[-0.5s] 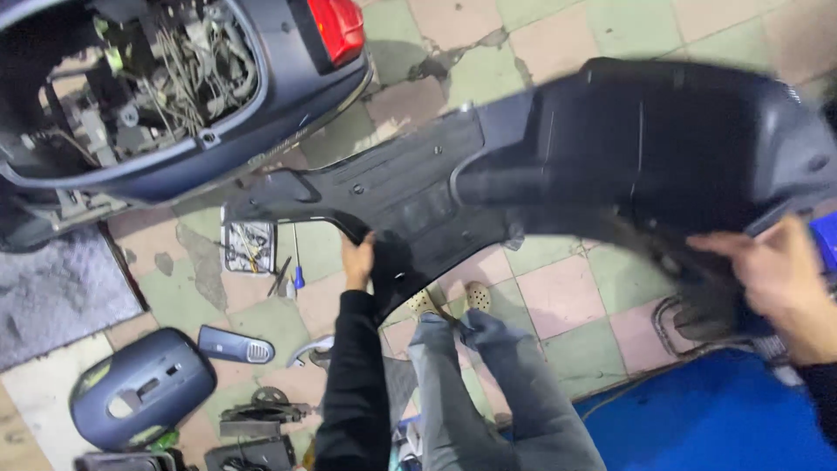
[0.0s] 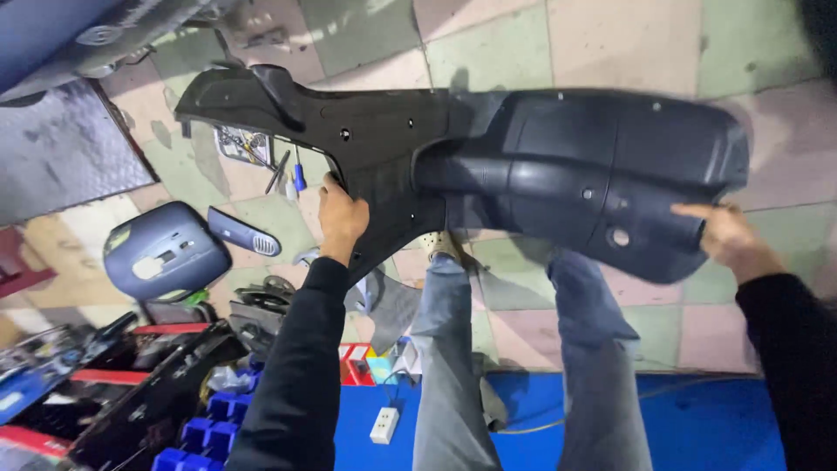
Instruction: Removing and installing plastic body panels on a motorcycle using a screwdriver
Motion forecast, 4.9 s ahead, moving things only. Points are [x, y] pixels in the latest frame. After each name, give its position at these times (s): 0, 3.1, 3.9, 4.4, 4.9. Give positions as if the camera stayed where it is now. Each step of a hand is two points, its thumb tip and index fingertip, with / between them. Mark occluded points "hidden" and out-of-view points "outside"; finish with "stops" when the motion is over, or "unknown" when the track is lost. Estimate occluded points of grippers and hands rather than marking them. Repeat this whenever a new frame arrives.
black scooter floorboard and leg shield panel: [464, 170] [422, 130] hidden outside hidden
left hand: [352, 200]/[338, 179] [315, 204]/[312, 198] [366, 301]/[370, 288] outside/[46, 149] unknown
right hand: [710, 233]/[679, 207] [581, 284]/[621, 238] unknown

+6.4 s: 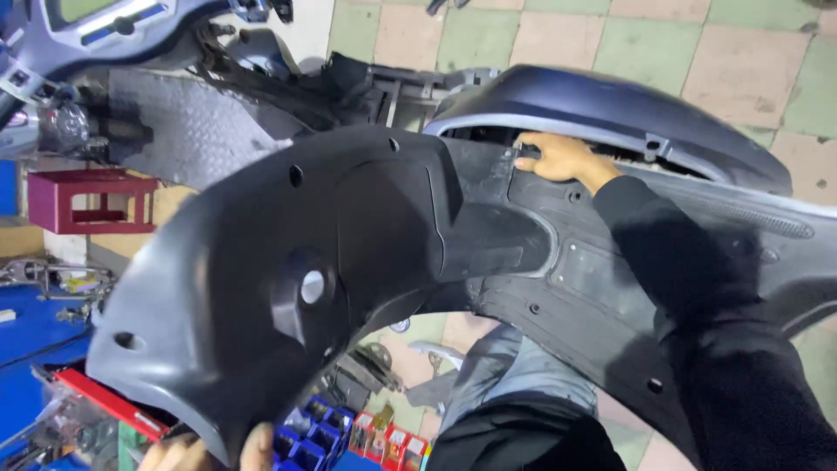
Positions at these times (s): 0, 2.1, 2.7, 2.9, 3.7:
black scooter floorboard and leg shield panel: [477, 249] [487, 242] [480, 247] [506, 273] [472, 300]
left hand: [236, 402]/[202, 442] [290, 228]/[276, 223] unknown
right hand: [514, 162]/[519, 153] [729, 329]/[737, 312] [752, 334]/[733, 304] [722, 296]/[726, 304] [743, 292]/[791, 276]

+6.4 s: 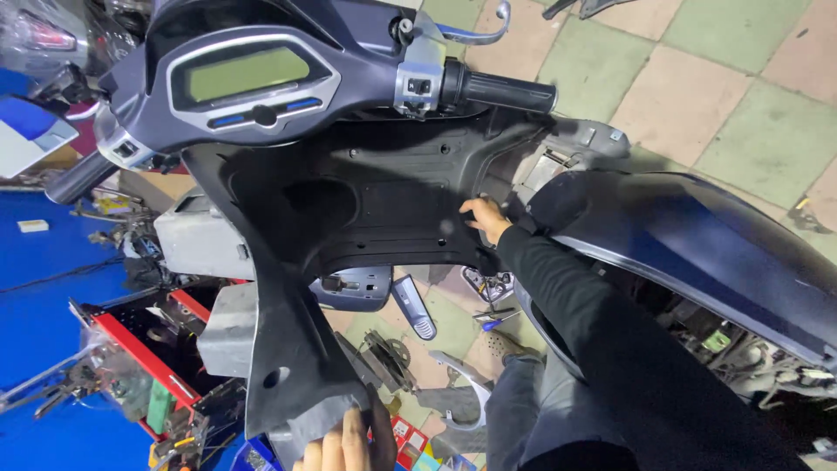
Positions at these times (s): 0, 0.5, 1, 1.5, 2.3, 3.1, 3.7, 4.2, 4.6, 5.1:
black scooter floorboard and leg shield panel: [314, 216] [349, 231] [384, 251] [393, 264] [399, 288] [423, 257] [376, 242] [375, 234] [404, 230] [460, 222]
scooter handlebar with display: [251, 89] [251, 89] [251, 89] [266, 85] [224, 107] stops
left hand: [378, 399]/[354, 408] [420, 403]/[399, 402] [419, 362]/[410, 357] [413, 370]/[425, 368] [453, 383]/[451, 380] [518, 408]/[511, 406] unknown
right hand: [462, 210]/[465, 202] [473, 223]/[474, 219] [487, 167]/[481, 162] outside [379, 155]/[372, 137] [594, 171]/[599, 167] [569, 149]/[576, 129] [568, 147]/[577, 131] [591, 141]/[604, 127] [538, 93]/[530, 88]

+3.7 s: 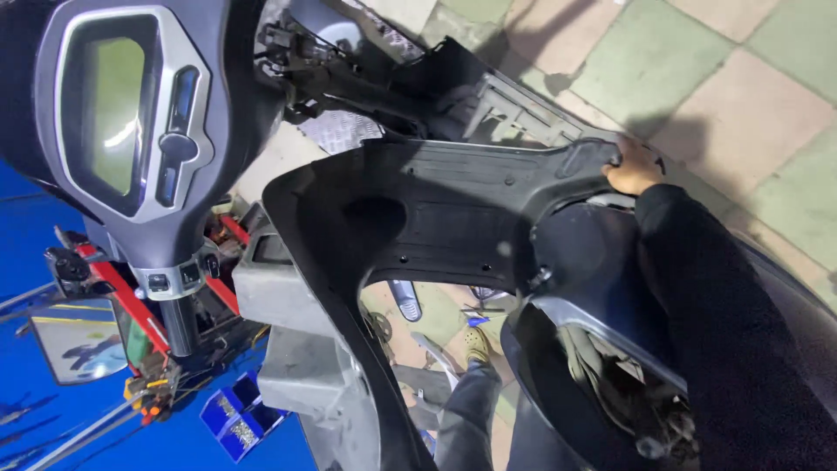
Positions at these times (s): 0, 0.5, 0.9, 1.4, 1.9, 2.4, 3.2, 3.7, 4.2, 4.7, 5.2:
black scooter floorboard and leg shield panel: [366, 229] [357, 227] [394, 221] [467, 247] [472, 119] [442, 106] [430, 106] [441, 134] [448, 111] [461, 118] [418, 179]
right hand: [602, 165]/[616, 142] [602, 165]/[617, 145] [630, 157]/[650, 143] [575, 128]/[566, 116] [481, 57]/outside [401, 6]/outside [334, 55]/outside [312, 11]/outside [392, 205]/[405, 201] [500, 309]/[504, 286] [502, 392]/[503, 366]

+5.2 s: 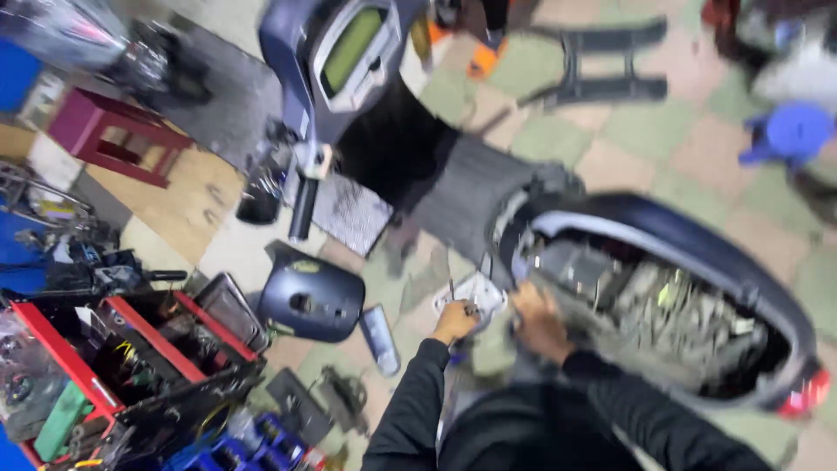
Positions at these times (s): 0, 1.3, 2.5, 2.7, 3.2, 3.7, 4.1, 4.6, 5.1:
black scooter floorboard and leg shield panel: [418, 164] [418, 164] [418, 164] [418, 164] [418, 164] [418, 164] [418, 164] [418, 164] [416, 224]
left hand: [477, 314]/[476, 305] [433, 409]/[434, 408] [384, 358]/[388, 358] [370, 363]/[371, 363] [408, 374]/[409, 375] [442, 354]/[439, 352] [464, 350]/[461, 351] [496, 329]/[498, 323] [442, 254]/[436, 244]
right hand: [515, 321]/[513, 298] [510, 401]/[518, 394] [439, 391]/[446, 389] [399, 412]/[404, 407] [443, 408]/[449, 411] [441, 370]/[443, 374] [468, 356]/[469, 366] [517, 324]/[525, 327] [509, 287]/[516, 285]

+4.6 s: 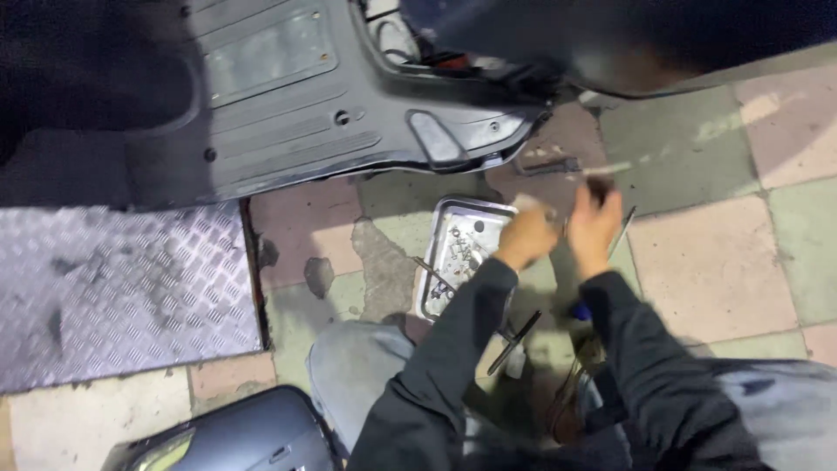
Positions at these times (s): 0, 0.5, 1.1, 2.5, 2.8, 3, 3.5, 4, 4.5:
black scooter floorboard and leg shield panel: [196, 85] [191, 111] [202, 125] [246, 125] [259, 114] [224, 121] [200, 121] [215, 129] [198, 122]
left hand: [557, 235]/[548, 227] [344, 179]/[325, 182] [256, 191]/[246, 205] [215, 193]/[223, 200] [173, 198]/[141, 221] [107, 187]/[102, 197] [66, 186]/[101, 203] [125, 185]/[173, 200] [150, 186]/[189, 210]
right hand: [584, 193]/[599, 186] [526, 107]/[536, 91] [526, 102]/[540, 102] unknown

